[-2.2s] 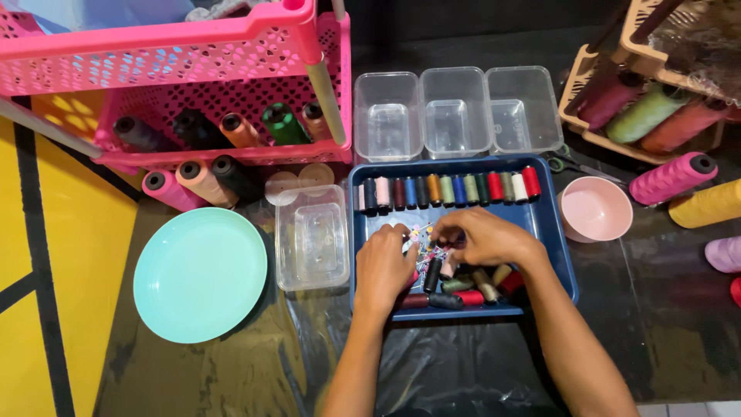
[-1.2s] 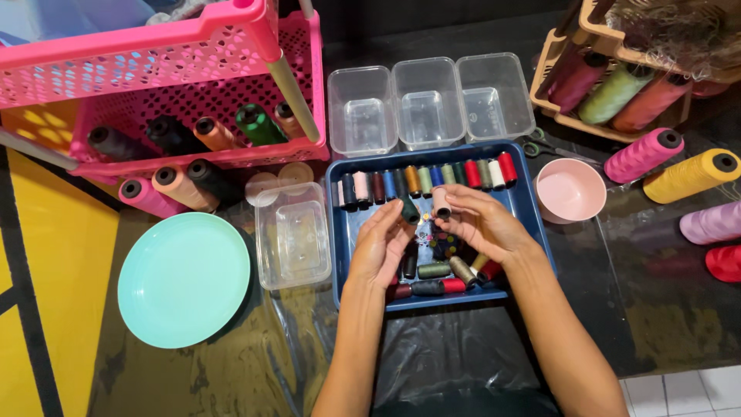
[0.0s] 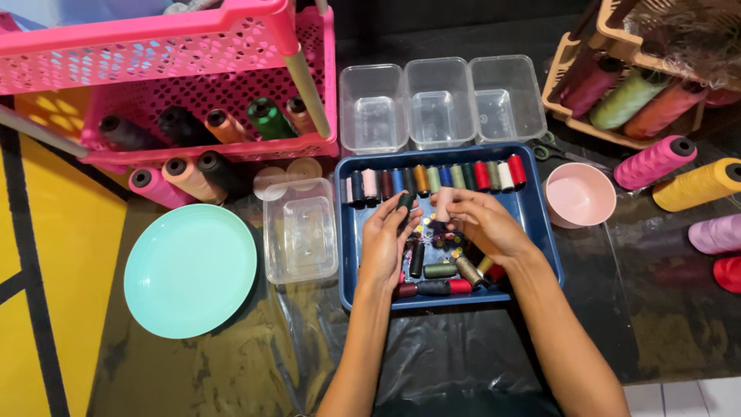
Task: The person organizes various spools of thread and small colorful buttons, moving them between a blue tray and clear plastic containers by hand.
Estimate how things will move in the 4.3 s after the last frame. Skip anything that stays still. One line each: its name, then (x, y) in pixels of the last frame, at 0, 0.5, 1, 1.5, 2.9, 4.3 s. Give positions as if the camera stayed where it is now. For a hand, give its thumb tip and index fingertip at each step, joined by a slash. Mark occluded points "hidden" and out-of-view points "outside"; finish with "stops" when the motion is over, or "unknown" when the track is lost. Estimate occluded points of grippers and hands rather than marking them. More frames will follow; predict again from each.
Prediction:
dark green thread spool: (405, 204) (387, 188) hidden hidden (380, 181) (380, 181)
light pink thread spool: (443, 205) (418, 185) (396, 172) (394, 180) stops
hot pink thread spool: (401, 278) (401, 278) (401, 278) (401, 278) (395, 280) (405, 219)
black thread spool: (417, 259) (417, 259) (417, 259) (417, 259) (419, 267) (436, 209)
left hand: (403, 208)/(408, 195) (390, 196)/(375, 167) (385, 201)/(382, 165) (382, 208)/(383, 180) (398, 290)/(399, 266) (405, 231)/(401, 202)
right hand: (451, 204)/(435, 200) (415, 194)/(416, 188) (395, 181)/(406, 168) (395, 185)/(404, 176) (437, 258)/(411, 255) (442, 220)/(433, 204)

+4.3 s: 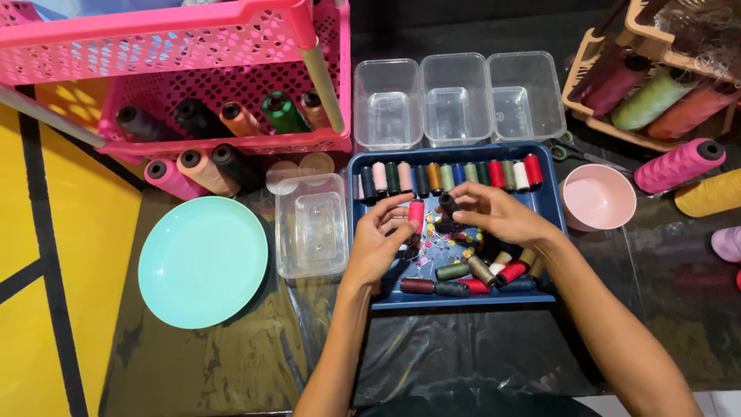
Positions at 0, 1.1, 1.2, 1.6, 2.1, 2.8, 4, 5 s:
hot pink thread spool: (416, 215) (415, 210) (413, 204) (428, 213) (429, 200) (420, 175) stops
black thread spool: (448, 206) (454, 197) (455, 196) (453, 207) (446, 197) (433, 169) stops
olive green thread spool: (452, 271) (452, 271) (452, 271) (452, 271) (452, 271) (452, 271) (451, 271) (462, 257)
khaki thread spool: (480, 270) (480, 270) (480, 270) (480, 270) (480, 270) (480, 270) (479, 266) (483, 203)
left hand: (415, 228)/(412, 199) (415, 214)/(410, 195) (417, 214)/(411, 191) (427, 216)/(424, 203) (438, 209)/(419, 194) (416, 203)/(409, 189) (437, 287)/(443, 262) (451, 264)/(461, 246)
right hand: (453, 217)/(445, 201) (462, 193)/(453, 183) (454, 209)/(458, 181) (450, 221)/(445, 199) (445, 206)/(436, 189) (420, 179)/(421, 159) (476, 271)/(477, 246) (472, 211)/(474, 194)

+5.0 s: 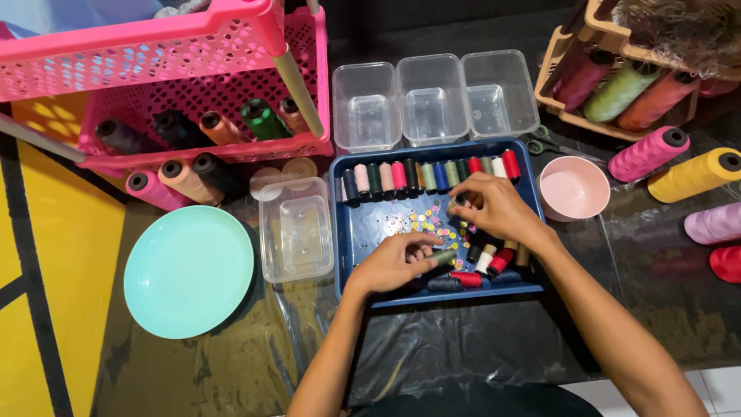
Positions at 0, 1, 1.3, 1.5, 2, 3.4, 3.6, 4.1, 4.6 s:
olive green thread spool: (442, 257) (406, 203) (425, 202) (433, 201) (423, 166) stops
khaki thread spool: (460, 203) (444, 224) (440, 223) (443, 226) (438, 170) stops
black thread spool: (475, 250) (475, 250) (475, 250) (475, 250) (475, 250) (474, 245) (474, 216) (454, 158) (462, 163)
red thread spool: (465, 279) (465, 279) (465, 279) (465, 279) (465, 279) (465, 279) (465, 279) (465, 262) (444, 227)
left hand: (433, 264)/(443, 246) (396, 202)/(407, 199) (431, 213)/(423, 189) (435, 218)/(430, 187) (431, 211)/(424, 185) (461, 282)/(461, 245) (459, 282)/(459, 251) (454, 267)/(452, 259) (433, 231)/(439, 227)
right hand: (451, 212)/(452, 195) (445, 209)/(433, 204) (437, 208)/(427, 200) (433, 210)/(431, 217) (419, 176)/(434, 160) (482, 258)/(467, 238) (479, 233)/(472, 210) (466, 151)/(457, 157) (471, 159)/(468, 157)

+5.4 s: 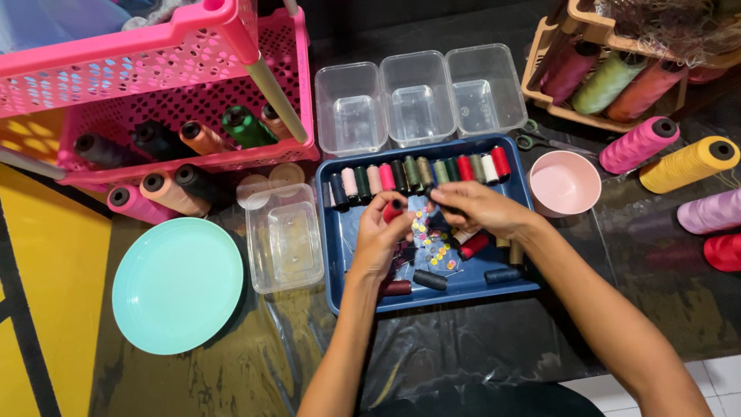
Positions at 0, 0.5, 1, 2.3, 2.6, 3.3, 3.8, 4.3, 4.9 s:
black thread spool: (437, 204) (418, 199) (400, 195) (422, 209) (429, 214) (438, 168) stops
red thread spool: (393, 211) (400, 223) (373, 209) (400, 221) (407, 221) (423, 211) (442, 197) (447, 194) (452, 168)
left hand: (412, 212)/(404, 200) (425, 213)/(425, 238) (384, 192)/(402, 210) (424, 216)/(411, 213) (429, 216)/(415, 214) (421, 212)/(428, 216) (446, 204)/(427, 172) (441, 213)/(425, 173) (462, 234)/(460, 212)
right hand: (434, 191)/(436, 209) (424, 220)/(420, 238) (433, 218)/(432, 229) (443, 209)/(441, 201) (438, 228)/(429, 205) (445, 181)/(449, 169) (449, 206)/(449, 199) (454, 206)/(448, 184) (452, 179)/(461, 164)

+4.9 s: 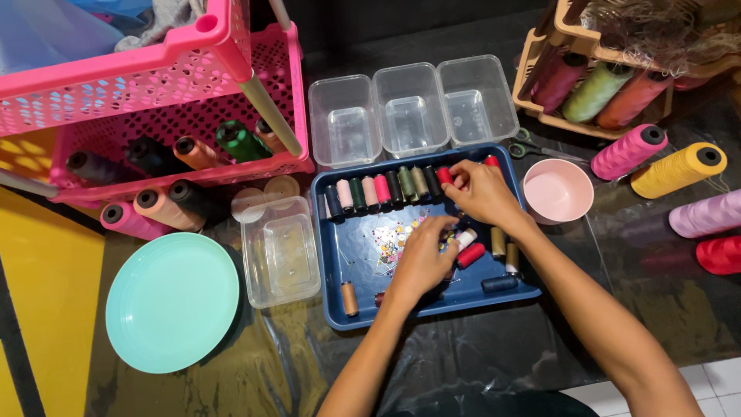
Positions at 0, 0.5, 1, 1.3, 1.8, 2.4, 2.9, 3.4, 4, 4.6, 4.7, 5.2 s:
white thread spool: (464, 240) (460, 240) (465, 236) (471, 184) (455, 174) stops
red thread spool: (470, 255) (470, 255) (463, 241) (459, 232) (456, 234) (449, 232) (424, 200) (454, 236) (449, 224) (484, 179) (484, 173) (465, 167)
left hand: (456, 243)/(454, 221) (455, 245)/(454, 224) (459, 230)/(444, 208) (470, 239)/(462, 221) (465, 244)/(455, 222) (449, 242)/(442, 214) (421, 212)/(417, 192) (445, 239)/(448, 226) (442, 230)/(440, 216) (443, 223)/(437, 210) stops
right hand: (446, 188)/(454, 173) (469, 230)/(460, 212) (467, 246)/(458, 219) (470, 193)/(476, 176) (457, 179)/(463, 170) (477, 218)/(459, 195) (458, 241)/(453, 244) (461, 224)/(462, 232) (471, 210)/(457, 199) (478, 187)/(485, 174) (474, 176)/(481, 165) (464, 169)/(470, 166)

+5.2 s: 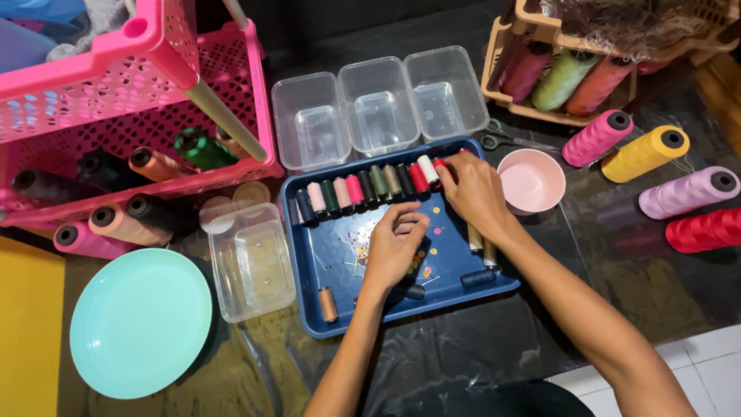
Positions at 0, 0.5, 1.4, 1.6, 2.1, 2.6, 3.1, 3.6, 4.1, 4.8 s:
white thread spool: (475, 236) (475, 236) (432, 181) (428, 176) (425, 165) stops
lavender thread spool: (490, 254) hidden hidden hidden (451, 160) (455, 164) (452, 162) (452, 162) hidden hidden
navy blue thread spool: (478, 278) (478, 278) (478, 278) (478, 278) (478, 278) (478, 278) (458, 277) (436, 186) (433, 156) (436, 158)
dark gray thread spool: (410, 291) (410, 291) (410, 291) (410, 291) (410, 291) (410, 291) (416, 289) (419, 255) (404, 182) (464, 150)
left hand: (426, 223)/(419, 207) (464, 251)/(457, 213) (435, 197)/(429, 152) (432, 188)/(422, 145) (430, 187)/(415, 148) (428, 195)/(419, 160) (404, 292)/(426, 272) (417, 268)/(422, 235) (406, 192)/(395, 174) (424, 192)/(417, 178)
right hand: (439, 167)/(446, 163) (484, 239)/(480, 229) (467, 240)/(460, 213) (463, 245)/(458, 228) (448, 167)/(453, 149) (457, 176)/(459, 159) (463, 281)/(460, 262) (439, 193)/(438, 174) (442, 175)/(442, 149) (457, 162)/(462, 151)

